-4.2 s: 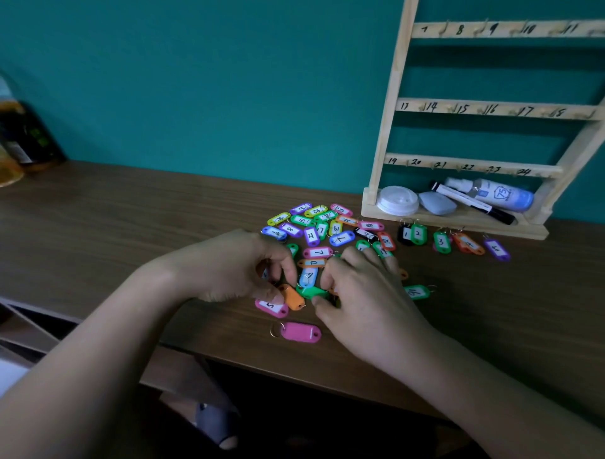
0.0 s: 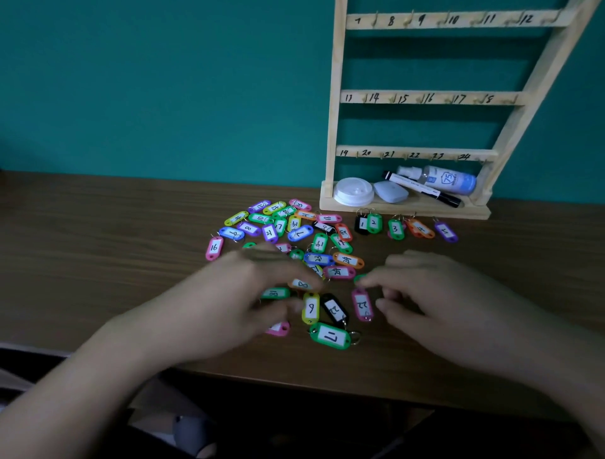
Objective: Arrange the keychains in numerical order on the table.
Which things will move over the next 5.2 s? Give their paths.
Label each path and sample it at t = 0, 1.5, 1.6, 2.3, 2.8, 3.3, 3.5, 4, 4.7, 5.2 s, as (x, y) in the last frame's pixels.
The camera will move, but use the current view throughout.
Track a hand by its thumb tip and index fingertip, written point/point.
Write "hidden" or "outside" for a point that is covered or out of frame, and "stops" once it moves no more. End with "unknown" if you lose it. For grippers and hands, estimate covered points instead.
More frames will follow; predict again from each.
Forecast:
pink key tag number 5: hidden hidden hidden (215, 307) (215, 307) (226, 281) (240, 264) (334, 266) (419, 233) (457, 225)
left hand: (309, 308)/(322, 289) (223, 285)/(236, 278) (222, 284)/(238, 276) unknown
right hand: (366, 304)/(341, 292) (335, 291)/(324, 291) (338, 290)/(327, 289) (330, 297)/(323, 296) (330, 297)/(321, 294) (331, 293)/(323, 290) (333, 292)/(325, 289) (330, 269)/(333, 264) (408, 236)/(406, 235) (451, 222)/(454, 221)

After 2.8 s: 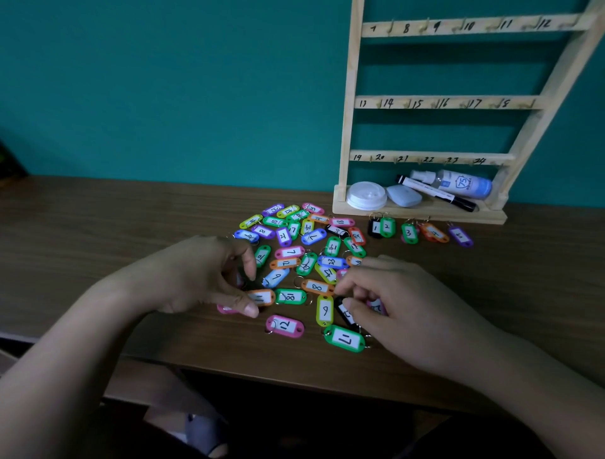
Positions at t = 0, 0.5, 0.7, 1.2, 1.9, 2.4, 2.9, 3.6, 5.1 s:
pink key tag number 5: (230, 309) (248, 282) (262, 266) (352, 269) (433, 238) (472, 229) (471, 232) stops
right hand: (345, 300)/(336, 297) (346, 296)/(338, 292) (348, 295)/(340, 292) (346, 272)/(348, 268) (423, 241)/(421, 240) (467, 227)/(469, 226) (459, 228)/(459, 227) (344, 291)/(343, 285) (345, 294)/(342, 291)

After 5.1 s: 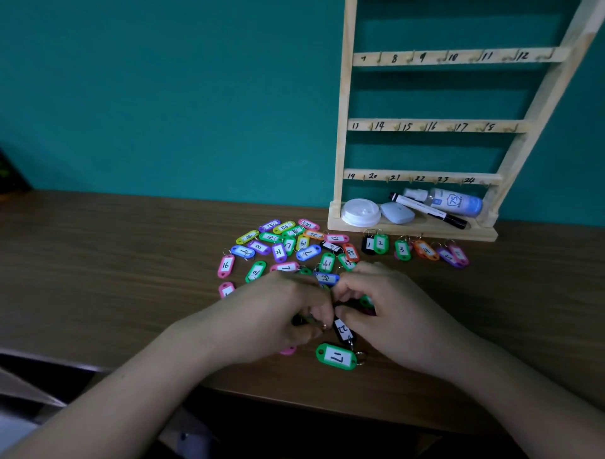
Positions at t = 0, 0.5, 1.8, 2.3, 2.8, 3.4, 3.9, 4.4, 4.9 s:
yellow key tag number 6: hidden (314, 289) (342, 279) (343, 275) (353, 274) (361, 271) (366, 267) (364, 267) (372, 273)
light blue key tag number 6: hidden hidden (275, 289) (275, 284) (340, 277) (357, 264) (365, 262) (361, 260) (371, 266)
left hand: (316, 328)/(329, 323) (324, 273)/(314, 271) (277, 287)/(267, 281) (278, 281)/(262, 279) (341, 272)/(334, 268) (352, 258)/(347, 250) (347, 250)/(352, 240) (344, 244)/(348, 242) (359, 258)/(357, 251)
right hand: (337, 311)/(334, 308) (317, 293)/(319, 290) (338, 271)/(334, 276) (342, 271)/(337, 272) (351, 265)/(345, 265) (367, 276)/(360, 262) (372, 274)/(365, 255) (368, 269)/(360, 248) (370, 271)/(366, 260)

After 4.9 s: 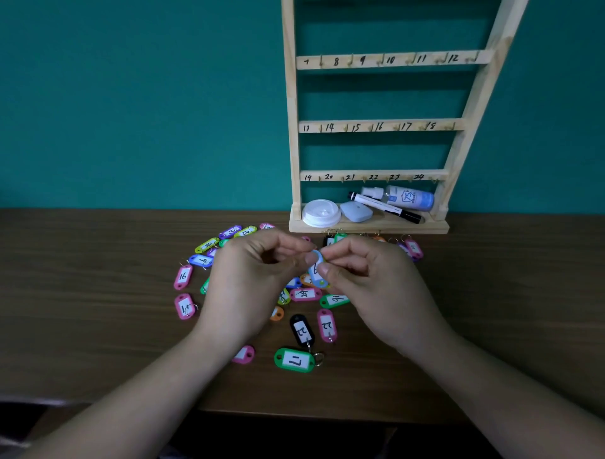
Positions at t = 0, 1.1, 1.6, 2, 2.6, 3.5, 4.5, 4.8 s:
yellow key tag number 6: (320, 274) (440, 249) (437, 249) (435, 249) stops
light blue key tag number 6: (317, 268) (434, 247) (435, 248) (431, 249) (425, 250) stops
left hand: (312, 259)/(309, 253) (318, 283)/(323, 279) (302, 276)/(310, 275) (264, 261)/(269, 262) (187, 249)/(201, 245) (207, 286)/(212, 269) (249, 316)/(255, 305) (237, 285)/(243, 273)
right hand: (323, 271)/(318, 261) (434, 242)/(435, 236) (437, 240)/(435, 237) (389, 240)/(385, 239) (307, 278)/(302, 279) (306, 288)/(298, 287) (326, 290)/(321, 292) (326, 282)/(322, 282)

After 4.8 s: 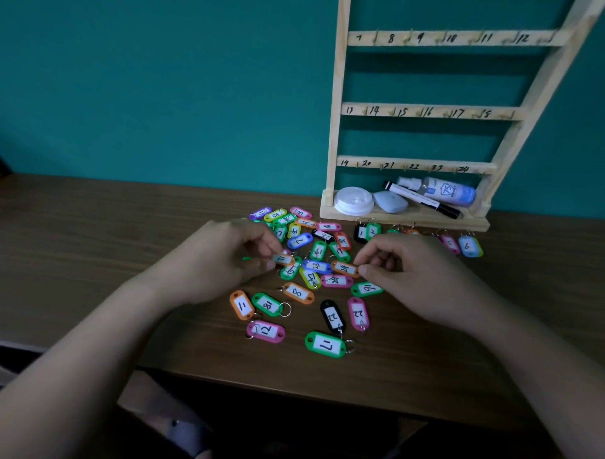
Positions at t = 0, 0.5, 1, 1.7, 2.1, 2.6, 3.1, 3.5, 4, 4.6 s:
blue key tag number 7: (300, 240) (302, 239) (303, 242) (303, 245) (341, 245) (351, 254) (367, 255) (385, 251) (401, 261) (374, 262)
purple key tag number 8: (249, 233) (249, 233) (249, 233) (249, 233) (249, 233) (249, 233) (249, 234) (248, 234) (250, 235) (284, 227)
left hand: (271, 266)/(278, 254) (303, 239)/(294, 232) (300, 242)/(294, 233) (300, 244)/(295, 239) (338, 252)/(336, 250) (346, 248)/(338, 234) (274, 220)/(272, 217) (253, 237)/(255, 228) (251, 234)/(246, 228) (283, 224)/(284, 216)
right hand: (361, 270)/(357, 270) (349, 257)/(346, 258) (350, 256)/(344, 256) (348, 253)/(342, 252) (344, 255)/(341, 246) (353, 252)/(349, 255) (368, 252)/(368, 254) (385, 247)/(386, 247) (405, 262)/(406, 254) (368, 247)/(378, 253)

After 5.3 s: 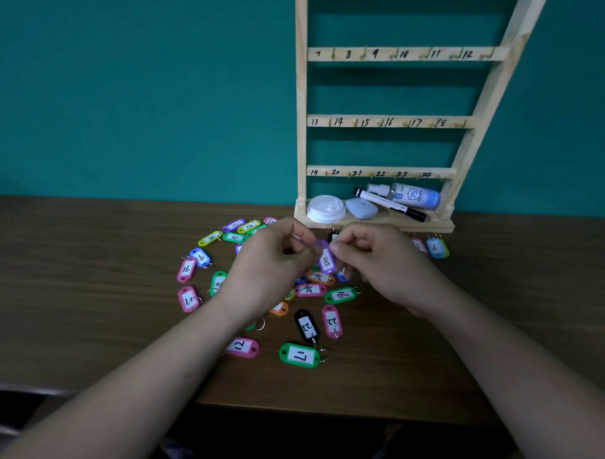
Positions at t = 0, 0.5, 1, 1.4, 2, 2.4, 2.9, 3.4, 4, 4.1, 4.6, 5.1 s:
purple key tag number 8: (325, 257) (360, 260) (358, 265) (359, 264) (357, 265) (358, 267) (368, 277) (361, 274) hidden hidden hidden hidden
left hand: (319, 249)/(314, 248) (341, 285)/(333, 277) (321, 293)/(315, 281) (307, 286)/(300, 280) (206, 233)/(211, 235) (226, 242)/(231, 244) (224, 240)/(227, 243) (189, 233)/(199, 232) (192, 231)/(194, 229) (188, 235)/(192, 231) (200, 260)/(204, 252) (202, 248)/(201, 244)
right hand: (333, 245)/(330, 255) (359, 249)/(362, 248) (358, 252)/(362, 253) (356, 253)/(353, 252) (357, 245)/(348, 245) (366, 265)/(345, 260) (372, 276)/(373, 270) (350, 258)/(359, 251) (316, 268)/(319, 268) (316, 268)/(318, 270) (312, 271)/(314, 275) (317, 266)/(316, 270)

